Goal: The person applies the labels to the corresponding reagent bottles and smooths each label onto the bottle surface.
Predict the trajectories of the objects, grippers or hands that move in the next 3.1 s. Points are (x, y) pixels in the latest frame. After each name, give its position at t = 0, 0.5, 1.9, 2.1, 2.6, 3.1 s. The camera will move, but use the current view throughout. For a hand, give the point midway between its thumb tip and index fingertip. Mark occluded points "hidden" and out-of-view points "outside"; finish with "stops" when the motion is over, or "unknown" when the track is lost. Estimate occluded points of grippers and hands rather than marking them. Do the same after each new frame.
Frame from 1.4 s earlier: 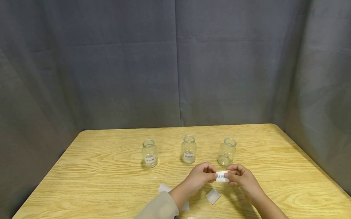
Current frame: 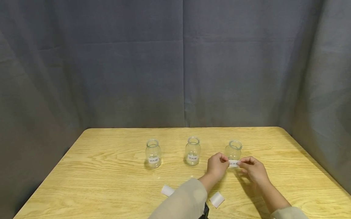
left hand: (226, 159) (227, 159) (228, 151) stops
right hand: (234, 158) (235, 157) (235, 152) stops

